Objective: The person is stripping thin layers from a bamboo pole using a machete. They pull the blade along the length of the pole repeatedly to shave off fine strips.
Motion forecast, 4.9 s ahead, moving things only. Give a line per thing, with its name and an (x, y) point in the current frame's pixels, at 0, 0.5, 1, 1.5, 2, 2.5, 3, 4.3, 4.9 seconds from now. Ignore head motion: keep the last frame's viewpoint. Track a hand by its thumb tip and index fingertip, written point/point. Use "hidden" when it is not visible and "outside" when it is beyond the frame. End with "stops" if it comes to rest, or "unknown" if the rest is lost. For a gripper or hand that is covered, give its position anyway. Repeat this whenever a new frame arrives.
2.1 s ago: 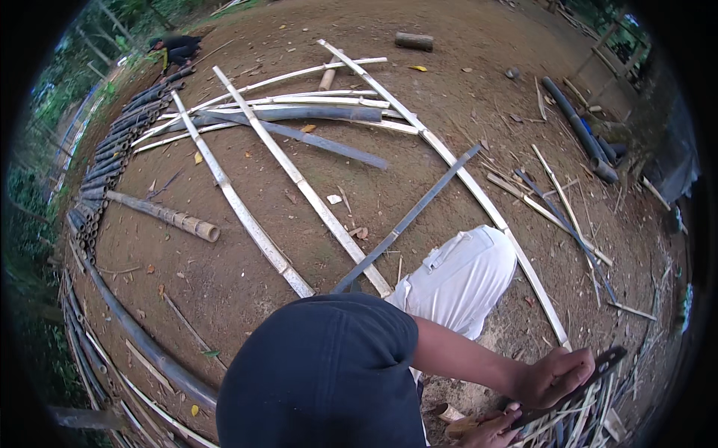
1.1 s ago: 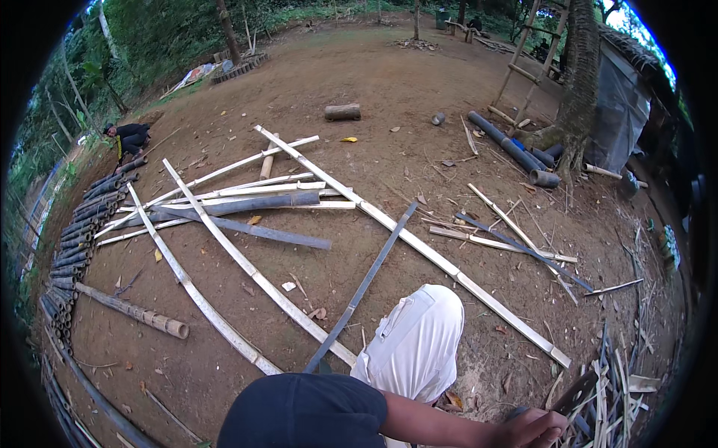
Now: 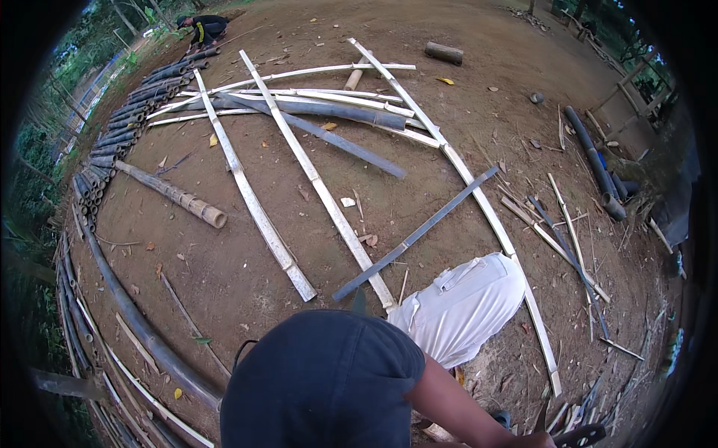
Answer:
machete with holes in the blade: hidden hidden hidden hidden hidden hidden (570, 439) (499, 404) (465, 403)
pale split bamboo strip: (541, 419) (540, 426) (537, 433) (539, 433) (539, 431) (539, 428) (533, 436) (538, 443) (527, 439)
left hand: outside outside outside outside outside outside outside (516, 438)/(508, 433) outside/(490, 443)

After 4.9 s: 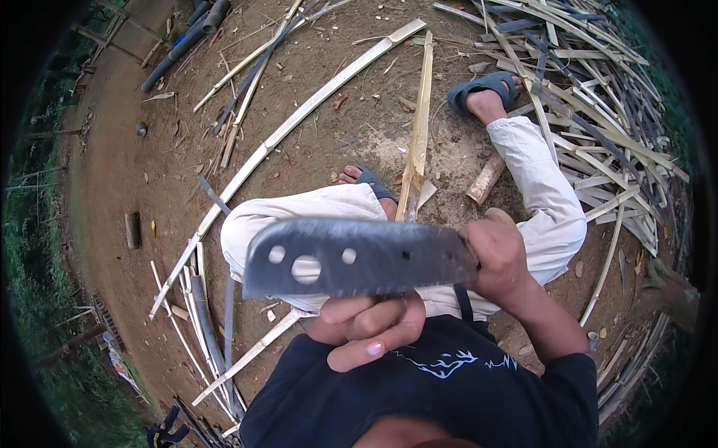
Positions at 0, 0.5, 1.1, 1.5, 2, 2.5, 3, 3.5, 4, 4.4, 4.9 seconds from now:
machete with holes in the blade: (381, 258) (408, 210) (432, 141) (407, 141) (375, 156) (388, 149) (405, 95) (423, 66) (431, 62) (419, 65) (403, 102)
pale split bamboo strip: (412, 185) (413, 176) (395, 165) (335, 182) (317, 180) (324, 161) (323, 139) (327, 141) (315, 143) (305, 146) (291, 182)
left hand: (373, 343)/(369, 327) (386, 350)/(384, 331) (367, 326)/(354, 315) (244, 368)/(244, 357) (205, 361)/(209, 347) (187, 356)/(183, 336) (155, 353)/(147, 327) (149, 349)/(137, 320) (139, 308)/(131, 288) (135, 293)/(132, 277) (117, 337)/(114, 322)
right hand: (458, 244)/(471, 237) (468, 228)/(480, 221) (467, 170)/(476, 163) (442, 172)/(452, 166) (416, 169)/(423, 159) (431, 133)/(436, 126) (439, 103)/(439, 96) (443, 83)/(443, 81) (446, 83)/(448, 81) (442, 81)/(444, 80) (429, 123)/(432, 119)

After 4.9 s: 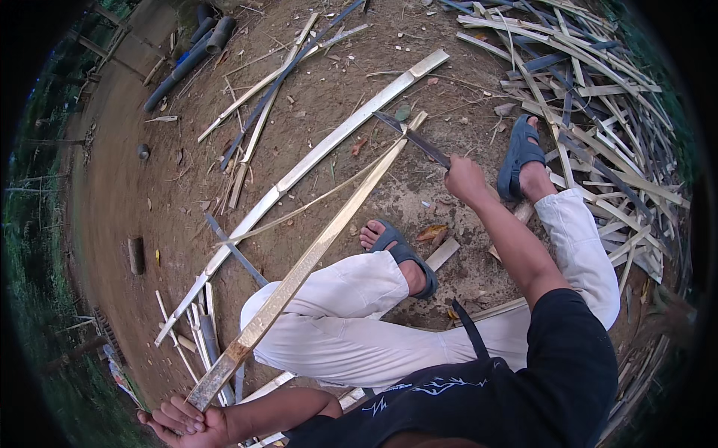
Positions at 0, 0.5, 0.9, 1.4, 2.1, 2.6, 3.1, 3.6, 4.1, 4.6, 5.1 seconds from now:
machete with holes in the blade: (426, 147) (418, 167) (436, 161) (405, 182) (403, 192) (408, 177) (424, 133) (419, 144) (418, 147) (441, 128) (440, 142)
pale split bamboo strip: (314, 255) (316, 290) (321, 286) (324, 275) (321, 265) (321, 266) (321, 251) (304, 246) (302, 242) (296, 233) (297, 236)
left hand: (148, 423)/(144, 412) (183, 435)/(175, 422) (194, 424)/(187, 413) (187, 430)/(178, 417) (193, 411)/(188, 402) (188, 411)/(184, 403) (181, 399)/(187, 397) (169, 374)/(167, 365) (166, 368)/(163, 359) (143, 363)/(140, 352) (144, 363)/(140, 353)
right hand: (453, 171)/(456, 166) (435, 201)/(440, 193) (454, 196)/(458, 188) (432, 204)/(438, 198) (439, 206)/(439, 198) (444, 180)/(445, 173) (447, 160)/(449, 156) (447, 168)/(448, 163) (449, 165)/(449, 158) (457, 154)/(459, 151) (442, 162)/(444, 161)

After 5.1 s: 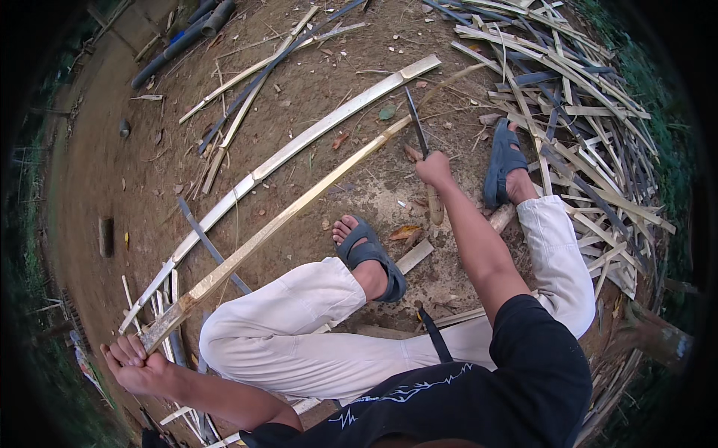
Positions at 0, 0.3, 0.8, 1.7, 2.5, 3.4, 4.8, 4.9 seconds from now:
machete with holes in the blade: (423, 146) (435, 151) (425, 145) (396, 222) (436, 191) (391, 218) (427, 159) (425, 158)
pale split bamboo strip: (270, 226) (272, 230) (277, 236) (318, 321) (305, 313) (308, 305) (310, 289) (310, 290)
left hand: (106, 348)/(102, 337) (109, 351)/(106, 340) (119, 362)/(114, 350) outside outside/(163, 442) outside outside outside
right hand: (423, 165)/(425, 165) (444, 175)/(448, 172) (436, 177)/(440, 173) (414, 266)/(421, 257) (442, 225)/(450, 220) (414, 249)/(423, 240) (444, 184)/(449, 178) (441, 186)/(446, 180)

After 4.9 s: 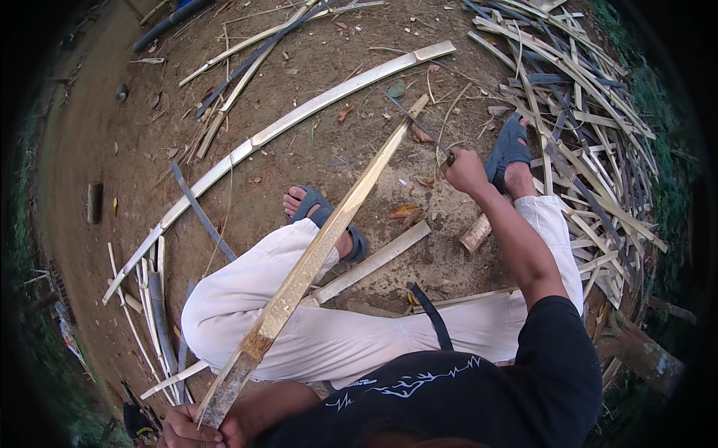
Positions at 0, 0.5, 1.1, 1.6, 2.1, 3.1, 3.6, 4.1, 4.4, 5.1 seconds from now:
machete with holes in the blade: (432, 140) (414, 158) (452, 130) (441, 127) (459, 128) (435, 176) (438, 185) (438, 185) (441, 188) (474, 179)
pale split bamboo strip: (312, 258) (303, 270) (161, 396) (180, 413) (274, 271) (156, 297) (416, 89) (435, 121) (396, 171) (380, 189)
left hand: outside outside (131, 395)/(123, 389) (141, 397)/(133, 391) (144, 417)/(134, 410) unknown
right hand: (445, 169)/(450, 164) (437, 172)/(445, 166) (450, 156)/(455, 152) (446, 146)/(451, 141) (455, 156)/(459, 151) (416, 193)/(455, 163) (385, 115)/(392, 130) (480, 3)/(459, 19) (437, 170)/(457, 166) (468, 204)/(472, 211)

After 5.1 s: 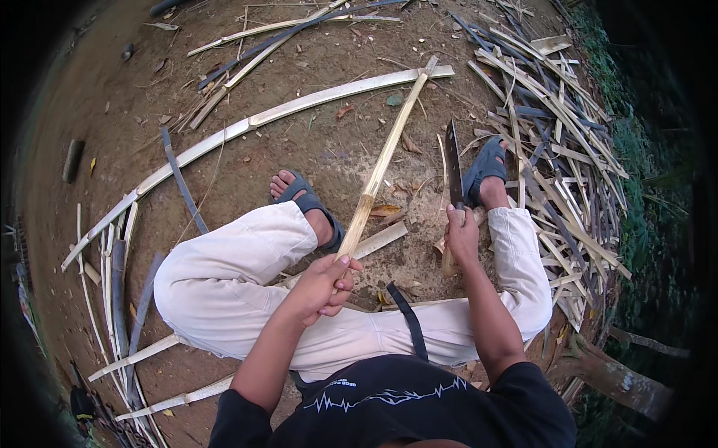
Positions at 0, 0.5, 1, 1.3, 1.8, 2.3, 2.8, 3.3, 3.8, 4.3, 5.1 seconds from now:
machete with holes in the blade: (454, 188) (370, 246) (385, 225) (412, 162) (402, 171) (399, 181) (393, 186) (381, 221) (412, 164) (442, 133) (425, 146)
pale split bamboo strip: (379, 174) (375, 194) (375, 191) (371, 199) (369, 228) (369, 225) (364, 226) (359, 225) (356, 228) (360, 228) (349, 227)
left hand: (348, 256)/(361, 270) (341, 303)/(346, 319) (342, 315)/(343, 333) (333, 327)/(335, 344) (321, 366)/(324, 379) (319, 368)/(319, 380) (307, 371)/(309, 385) (290, 367)/(294, 383) (279, 365)/(285, 382) (277, 371)/(281, 389) (264, 361)/(268, 381)
right hand: (448, 207)/(451, 216) (412, 273)/(414, 247) (425, 224)/(433, 211) (433, 197)/(442, 186) (428, 196)/(438, 190) (429, 194)/(437, 187) (428, 188)/(435, 181) (421, 220)/(427, 209) (435, 184)/(442, 177) (447, 159)/(456, 156) (445, 169)/(452, 166)

